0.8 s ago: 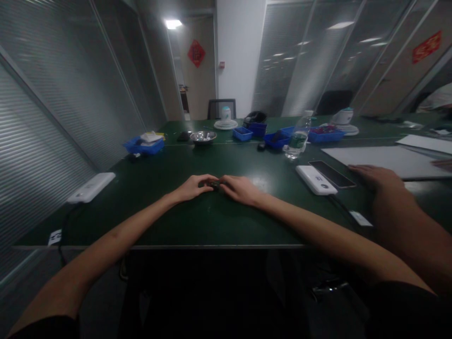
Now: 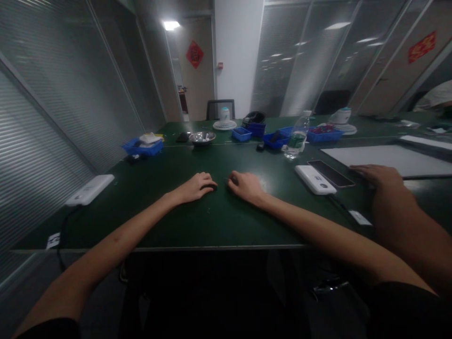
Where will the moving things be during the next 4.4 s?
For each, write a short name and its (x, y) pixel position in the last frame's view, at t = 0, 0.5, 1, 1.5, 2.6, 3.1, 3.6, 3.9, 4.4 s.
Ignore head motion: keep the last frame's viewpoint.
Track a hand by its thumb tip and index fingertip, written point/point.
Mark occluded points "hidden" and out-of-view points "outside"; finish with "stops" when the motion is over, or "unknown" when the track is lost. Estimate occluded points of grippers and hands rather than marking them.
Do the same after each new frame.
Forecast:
small black plastic piece: (213, 188) hidden hidden hidden (193, 177) (213, 187) stops
small dark gray piece: (234, 179) (234, 180) (233, 180) (232, 180) hidden hidden hidden (219, 182) (233, 180)
left hand: (213, 190)/(219, 188) (145, 174)/(142, 170) (142, 174)/(137, 171) (140, 173)/(136, 171) (191, 177)/(195, 170) (211, 187)/(216, 186) (212, 188)/(218, 187) (215, 190)/(220, 180) (214, 190)/(219, 186)
right hand: (229, 181)/(231, 180) (228, 182)/(230, 180) (227, 183)/(230, 180) (227, 183)/(229, 181) (225, 187)/(224, 182) (224, 191)/(221, 187) (223, 192)/(219, 187) (223, 190)/(219, 185) (227, 182)/(228, 181)

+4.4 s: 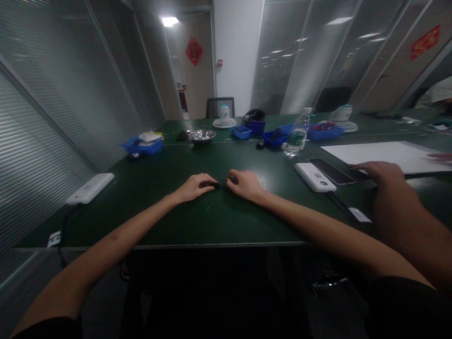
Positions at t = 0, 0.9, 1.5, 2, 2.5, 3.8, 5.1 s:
small black plastic piece: (216, 186) hidden hidden hidden (152, 170) (214, 185) (216, 185)
left hand: (214, 189)/(219, 184) (143, 172)/(144, 169) (143, 170)/(141, 167) (143, 171)/(141, 166) (156, 169)/(153, 165) (212, 187)/(217, 182) (212, 186)/(218, 184)
right hand: (227, 180)/(228, 179) (226, 183)/(228, 180) (226, 183)/(228, 181) (226, 183)/(227, 181) (225, 184)/(227, 182) (222, 191)/(219, 186) (223, 187)/(220, 183)

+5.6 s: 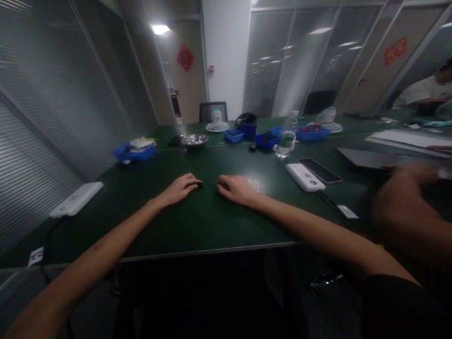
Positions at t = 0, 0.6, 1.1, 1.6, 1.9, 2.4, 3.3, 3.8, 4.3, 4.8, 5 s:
small black plastic piece: (200, 185) (210, 191) (188, 184) (143, 176) (143, 177) (143, 177) (168, 177) (183, 177) (207, 189) stops
left hand: (198, 186)/(205, 184) (207, 193)/(212, 190) (183, 185)/(189, 181) (138, 180)/(139, 174) (134, 183)/(130, 181) (140, 175)/(137, 171) (144, 177)/(141, 174) (182, 179)/(187, 176) (203, 190)/(209, 188) (205, 191)/(212, 189) (205, 191)/(213, 184)

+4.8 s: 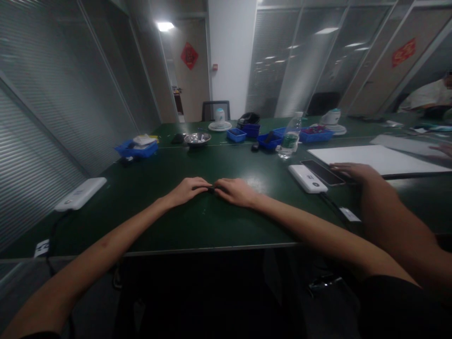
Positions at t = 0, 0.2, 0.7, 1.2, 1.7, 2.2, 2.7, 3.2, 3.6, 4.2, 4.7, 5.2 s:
small black plastic piece: (211, 189) (211, 188) (211, 189) hidden hidden hidden hidden hidden (143, 173) (143, 172) (172, 178) (209, 185)
left hand: (207, 190)/(214, 188) (207, 190)/(215, 183) (207, 191)/(213, 188) (200, 187)/(209, 183) (150, 173)/(149, 170) (147, 173)/(146, 171) (145, 174)/(143, 172) (144, 173)/(144, 171) (143, 173)/(142, 165) (144, 173)/(144, 167) (148, 175)/(153, 171) (208, 187)/(214, 176)
right hand: (217, 193)/(213, 189) (218, 190)/(214, 187) (220, 187)/(221, 185) (223, 183)/(225, 181) (223, 184)/(225, 182) (223, 184)/(225, 182) (223, 184)/(225, 182) (222, 185)/(225, 182) (223, 185)/(225, 182) (223, 185)/(225, 183) (223, 185)/(225, 183) (221, 187)/(220, 183)

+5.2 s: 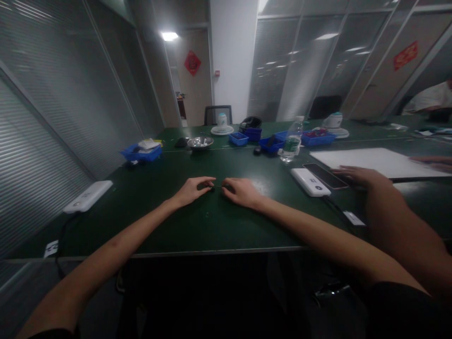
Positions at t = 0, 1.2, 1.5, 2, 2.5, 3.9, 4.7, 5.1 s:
small dark gray piece: hidden hidden hidden hidden (217, 185) (229, 186) stops
left hand: (210, 190)/(216, 180) (212, 192)/(216, 190) (212, 192)/(218, 190) (212, 192)/(218, 191) (213, 195)/(219, 183) (149, 178)/(149, 174) stops

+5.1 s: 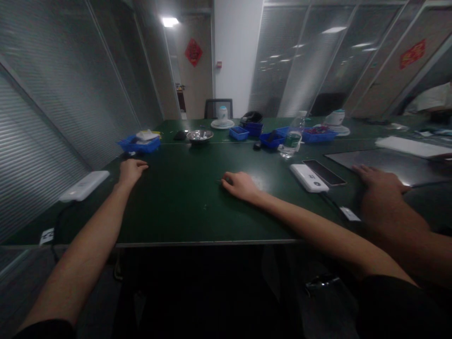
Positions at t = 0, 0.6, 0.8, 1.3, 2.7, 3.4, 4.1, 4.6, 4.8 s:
small black plastic piece: hidden hidden (149, 168) (208, 184) (212, 185) stops
left hand: (147, 167)/(147, 165) (144, 168)/(147, 165) (148, 168)/(150, 165) (204, 185)/(207, 184) (211, 187)/(217, 185) stops

